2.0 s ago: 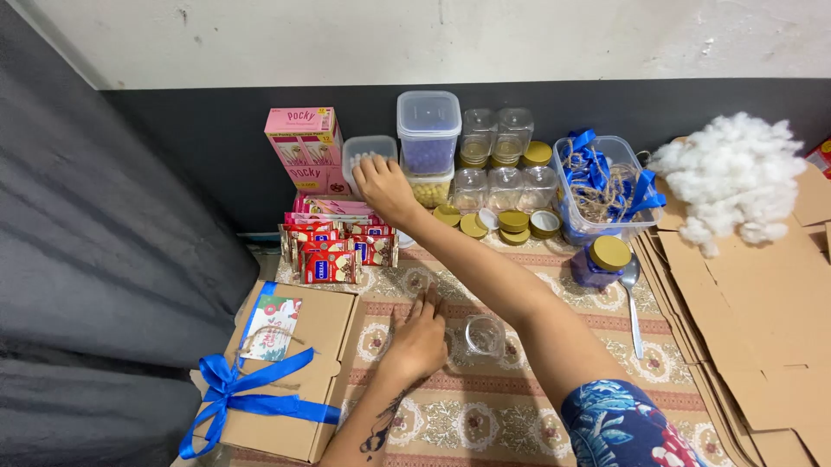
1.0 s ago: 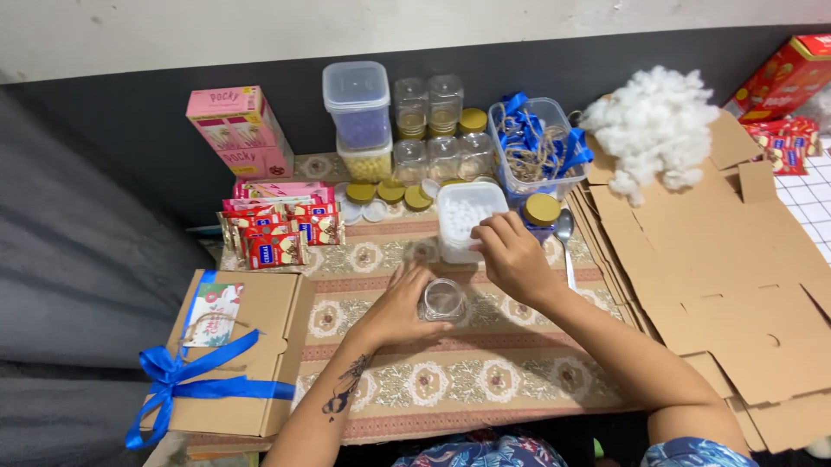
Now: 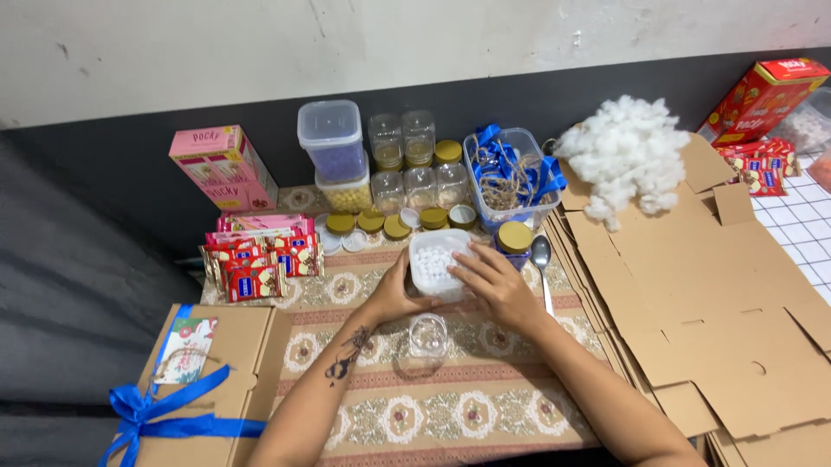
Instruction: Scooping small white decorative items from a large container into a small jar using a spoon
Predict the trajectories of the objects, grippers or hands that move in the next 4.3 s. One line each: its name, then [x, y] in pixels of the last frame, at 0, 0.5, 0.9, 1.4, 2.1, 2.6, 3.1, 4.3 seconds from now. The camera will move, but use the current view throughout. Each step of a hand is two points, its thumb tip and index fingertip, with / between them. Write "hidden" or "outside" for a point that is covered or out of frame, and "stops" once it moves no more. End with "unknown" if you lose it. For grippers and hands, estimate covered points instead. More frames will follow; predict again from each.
translucent square container lid: [441, 261] [439, 258] [493, 233] [507, 321] [494, 326] stops
metal spoon: [544, 271] [544, 271] [544, 271] [544, 271] [544, 271] [546, 277] [557, 248] [474, 239]
right hand: [467, 282]/[451, 268] [457, 285]/[449, 269] [525, 239]/[515, 249] [510, 287]/[504, 293] [517, 273]/[518, 270] [545, 287]/[556, 287] [569, 262]/[568, 261] [484, 210]/[478, 236]

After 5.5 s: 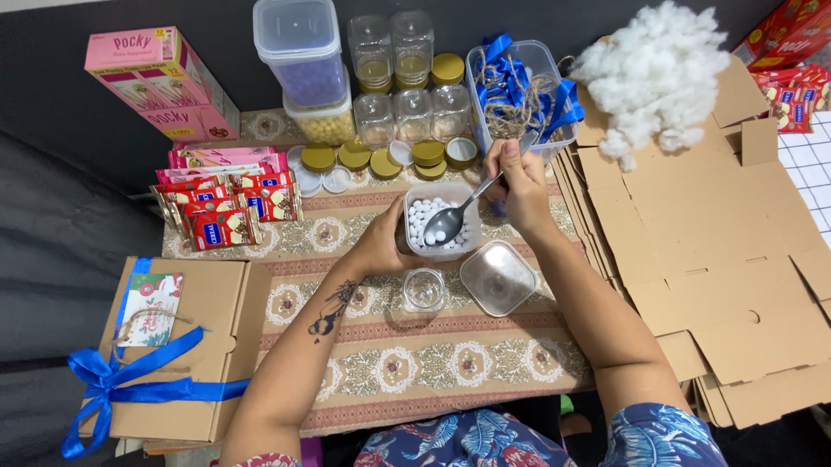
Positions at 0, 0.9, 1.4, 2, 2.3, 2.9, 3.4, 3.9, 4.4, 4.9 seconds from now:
metal spoon: [470, 201] [480, 195] [473, 211] [484, 208] [487, 229] [490, 216] [475, 220] [484, 215] [468, 265] [440, 277]
right hand: [513, 138]/[489, 176] [503, 182]/[492, 197] [507, 197]/[486, 213] [540, 186]/[510, 202] [556, 207]/[518, 222] [534, 230]/[507, 225] [514, 210]/[490, 226] [542, 192]/[511, 209] [522, 268]/[491, 278] [467, 296]/[452, 295]

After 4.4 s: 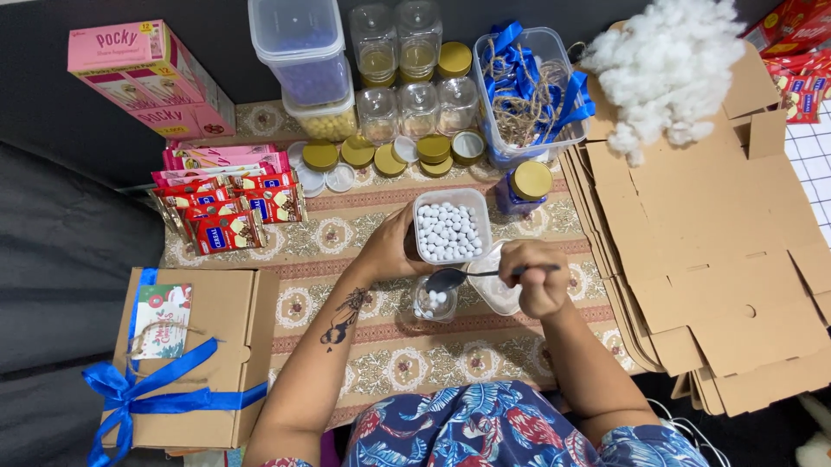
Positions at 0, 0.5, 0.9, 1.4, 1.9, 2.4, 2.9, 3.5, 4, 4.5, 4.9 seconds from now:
metal spoon: [483, 274] [458, 292] [464, 280] [479, 288] [455, 278] [472, 259] [473, 215] [483, 214] [497, 209] [502, 206] [509, 206]
right hand: [538, 278]/[504, 283] [488, 315]/[469, 307] [494, 302]/[477, 295] [515, 296]/[494, 296] [439, 337]/[457, 320] [471, 314]/[471, 301] [467, 236]/[474, 225] [487, 198]/[479, 219] [528, 183]/[504, 205] [544, 185]/[515, 204] [563, 180]/[536, 195]

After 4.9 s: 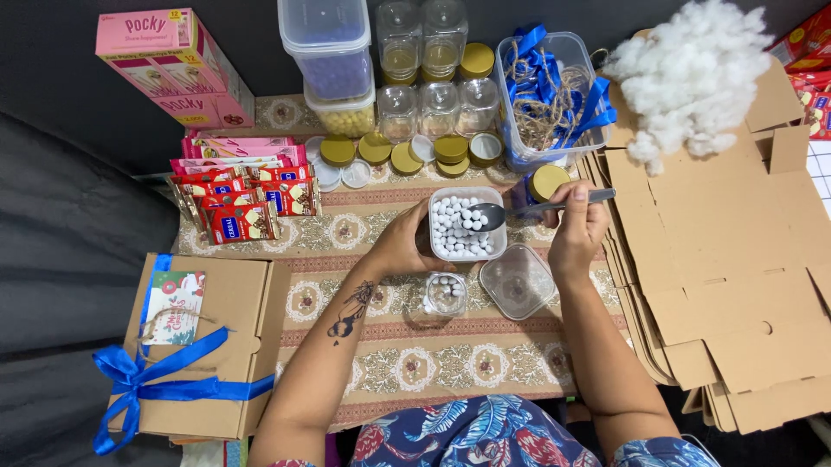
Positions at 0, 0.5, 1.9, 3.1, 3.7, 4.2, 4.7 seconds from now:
metal spoon: [526, 210] [516, 249] [517, 216] [510, 263] [518, 239] [504, 226] [502, 222]
right hand: [583, 186]/[555, 200] [564, 222]/[534, 242] [552, 203]/[522, 213] [558, 260]/[521, 265] [567, 254]/[532, 249] [544, 207]/[515, 223] [548, 194]/[523, 213]

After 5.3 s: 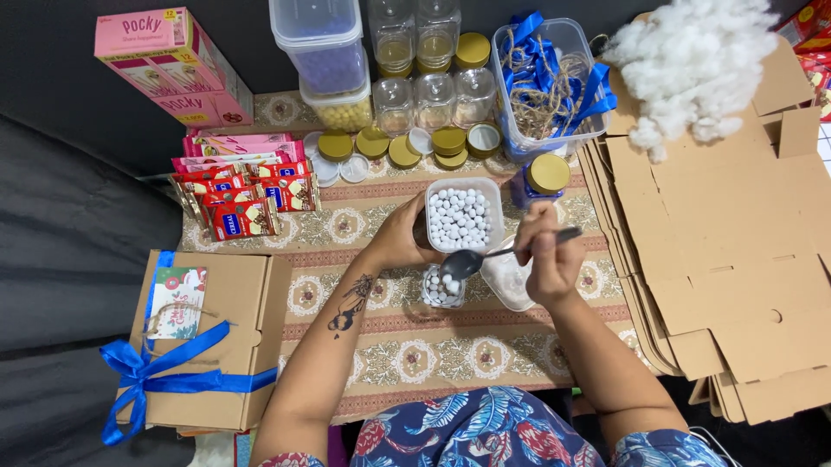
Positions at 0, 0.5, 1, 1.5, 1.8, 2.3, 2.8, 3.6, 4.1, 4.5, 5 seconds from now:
metal spoon: [504, 252] [541, 211] [503, 217] [514, 208] [521, 220] [503, 261] [496, 220] [511, 213] [505, 258] [520, 225] [500, 220]
right hand: [546, 237]/[516, 252] [601, 230]/[560, 219] [521, 229]/[510, 220] [569, 203]/[536, 206] [589, 219]/[549, 217] [554, 287]/[514, 272] [518, 224]/[509, 221] [567, 205]/[537, 210] [556, 261]/[520, 260] [554, 239]/[535, 229] [528, 213]/[511, 216]

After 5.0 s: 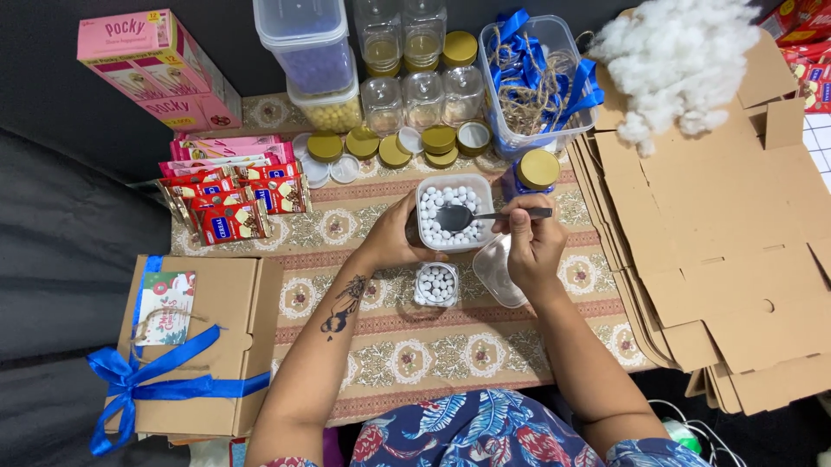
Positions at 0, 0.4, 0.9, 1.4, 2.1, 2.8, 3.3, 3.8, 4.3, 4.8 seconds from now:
metal spoon: [490, 217] [488, 211] [506, 209] [502, 247] [499, 217] [505, 212] [502, 247] [494, 216] stops
right hand: [517, 210]/[501, 213] [524, 196]/[501, 207] [561, 195]/[534, 203] [568, 243]/[526, 246] [532, 216]/[509, 215] [565, 195]/[532, 203] [572, 245]/[530, 245] [521, 223]/[506, 219] [539, 207]/[509, 214] [539, 199]/[509, 209]

